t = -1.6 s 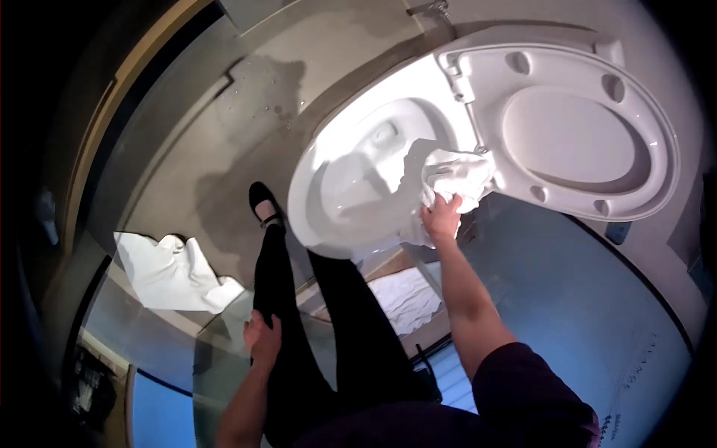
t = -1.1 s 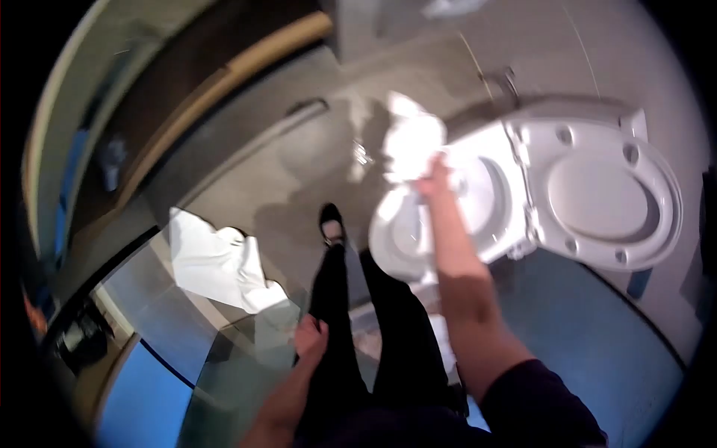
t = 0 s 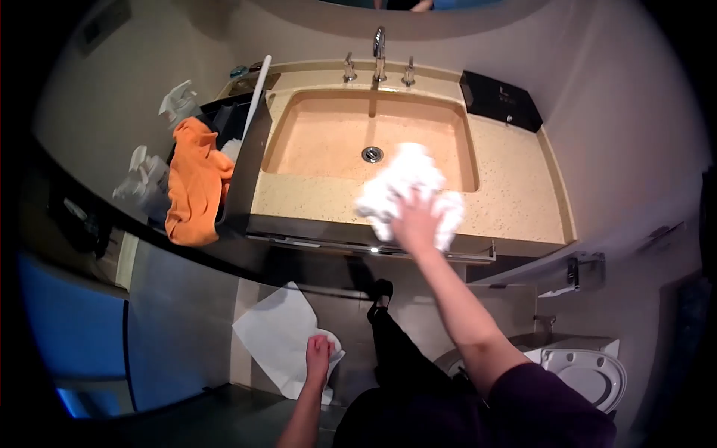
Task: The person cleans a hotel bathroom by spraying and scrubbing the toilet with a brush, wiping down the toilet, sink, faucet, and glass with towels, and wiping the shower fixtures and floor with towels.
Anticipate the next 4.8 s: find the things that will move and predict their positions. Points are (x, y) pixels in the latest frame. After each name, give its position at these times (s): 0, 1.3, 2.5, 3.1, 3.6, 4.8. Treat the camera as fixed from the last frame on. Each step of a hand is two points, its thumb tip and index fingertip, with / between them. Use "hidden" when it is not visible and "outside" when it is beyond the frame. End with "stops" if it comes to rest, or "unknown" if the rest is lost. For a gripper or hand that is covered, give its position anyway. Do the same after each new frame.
white cleaning towel: (408, 193) (363, 45) (352, 60) (347, 74) (349, 73) (380, 74)
left hand: (322, 337)/(325, 337) (294, 41)/(304, 33) (300, 66)/(304, 65) (345, 71)/(343, 69) (348, 76)/(347, 77) (383, 65)/(382, 67)
right hand: (391, 218)/(397, 193) (474, 54)/(467, 39) (385, 54)/(384, 47) (350, 73)/(351, 71) (354, 74)/(352, 73) (386, 73)/(385, 65)

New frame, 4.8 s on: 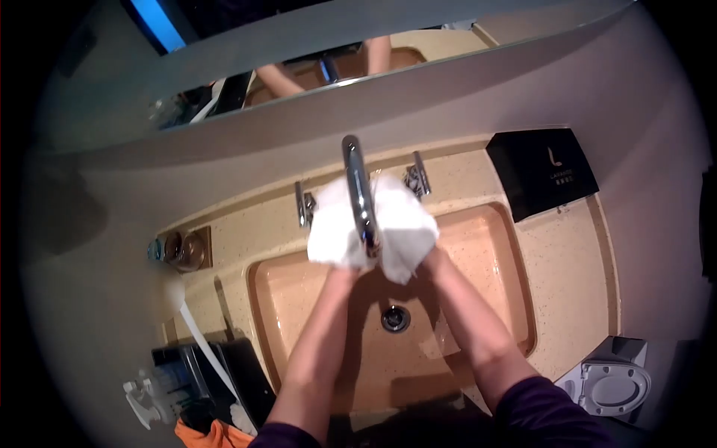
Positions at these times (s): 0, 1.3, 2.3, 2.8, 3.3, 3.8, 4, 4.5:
white cleaning towel: (375, 227) (425, 207) (402, 284) (373, 254) (413, 229) (394, 251) (404, 261) (381, 277)
left hand: (375, 208)/(371, 206) (414, 203)/(414, 196) (386, 275)/(385, 262) (381, 268)/(368, 246) (340, 274)/(356, 259) (250, 271)/(266, 261) (261, 270)/(271, 266) (285, 375)/(263, 365)
right hand: (384, 219)/(376, 197) (435, 183)/(435, 187) (438, 246)/(431, 224) (379, 183)/(380, 178) (428, 170)/(430, 169) (536, 206)/(522, 197) (536, 198)/(530, 192) (522, 315)/(513, 318)

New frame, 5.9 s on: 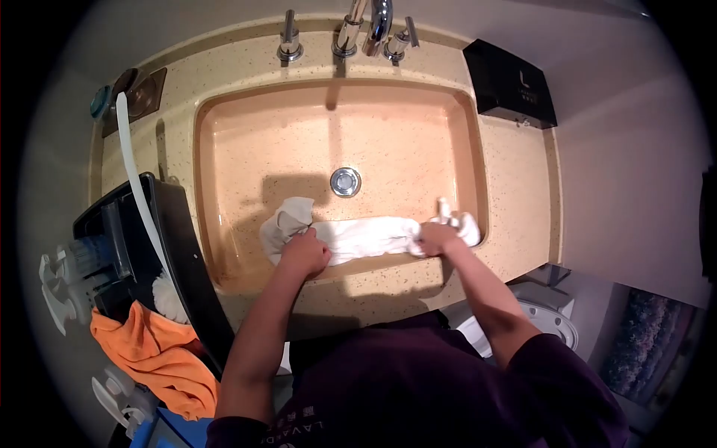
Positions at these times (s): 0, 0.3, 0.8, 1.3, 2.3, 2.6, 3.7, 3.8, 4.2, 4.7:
white cleaning towel: (364, 236) (295, 201) (267, 231) (390, 216) (151, 265) (251, 290) (387, 284) (393, 291) stops
black caddy with cleaning supplies: (143, 286) (143, 286) (150, 303) (156, 307) (198, 409) (163, 382) (182, 333) stops
left hand: (328, 255)/(324, 254) (296, 240)/(286, 221) (118, 298)/(95, 300) (118, 299)/(108, 311) outside (128, 424)/(114, 417) (262, 436)/(251, 445) (310, 405)/(301, 405) (415, 378)/(404, 376) (388, 363)/(385, 364)
right hand: (419, 247)/(425, 243) (298, 165)/(302, 168) (265, 252)/(247, 253) (405, 230)/(391, 225) (167, 319)/(144, 298) (283, 348)/(255, 337) (411, 332)/(399, 318) (418, 348)/(415, 340) (373, 365)/(369, 364) (312, 318)/(314, 311)

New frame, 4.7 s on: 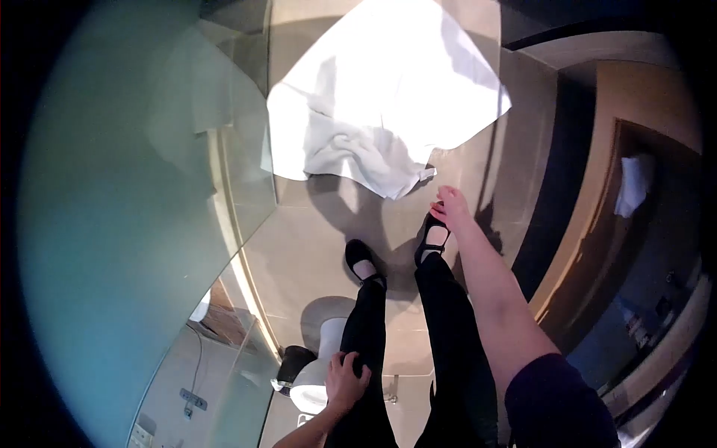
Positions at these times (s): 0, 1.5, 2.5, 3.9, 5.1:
white bath mat: (383, 99) (439, 343) hidden outside outside
left hand: (366, 368)/(355, 354) (282, 275)/(286, 262) outside outside/(266, 434) outside
right hand: (440, 187)/(443, 188) (488, 439)/(477, 408) unknown

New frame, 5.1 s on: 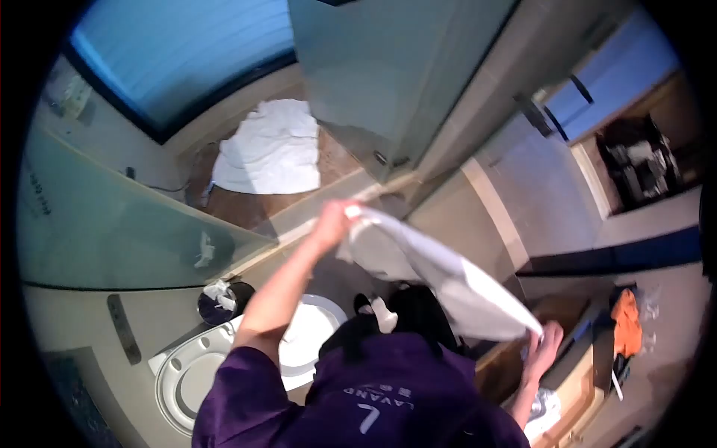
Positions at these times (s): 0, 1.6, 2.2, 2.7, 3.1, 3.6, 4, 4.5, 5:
white bath mat: (443, 274) (307, 25) outside outside outside outside (308, 15) stops
left hand: (360, 221)/(367, 210) (333, 13)/outside unknown
right hand: (540, 331)/(547, 327) (478, 271)/(473, 272) (473, 260)/(469, 261) (375, 106)/(368, 112) outside outside (391, 109)/(380, 117) (467, 214)/(457, 209) (554, 417)/(565, 425)

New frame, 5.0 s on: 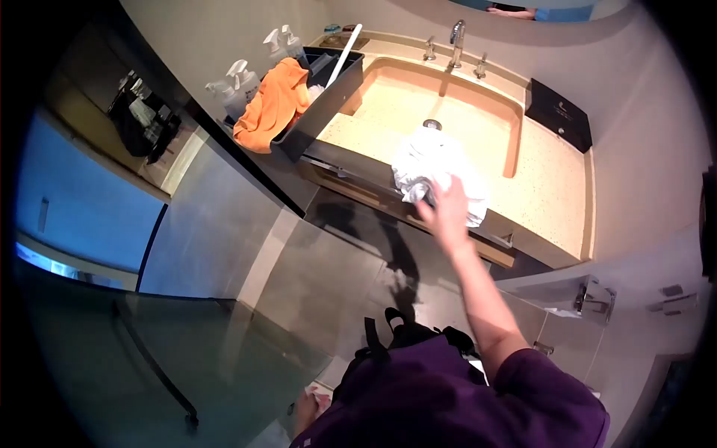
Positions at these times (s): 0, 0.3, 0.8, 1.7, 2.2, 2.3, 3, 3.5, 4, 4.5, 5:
white cleaning towel: (437, 174) (428, 165) (356, 383) outside outside outside outside outside outside outside outside
left hand: (309, 391)/(312, 393) (333, 405)/(336, 406) (399, 435)/(398, 433) outside outside outside outside outside outside outside outside
right hand: (424, 203)/(430, 178) (416, 203)/(416, 176) (348, 408)/(338, 409) outside outside outside outside outside outside outside outside

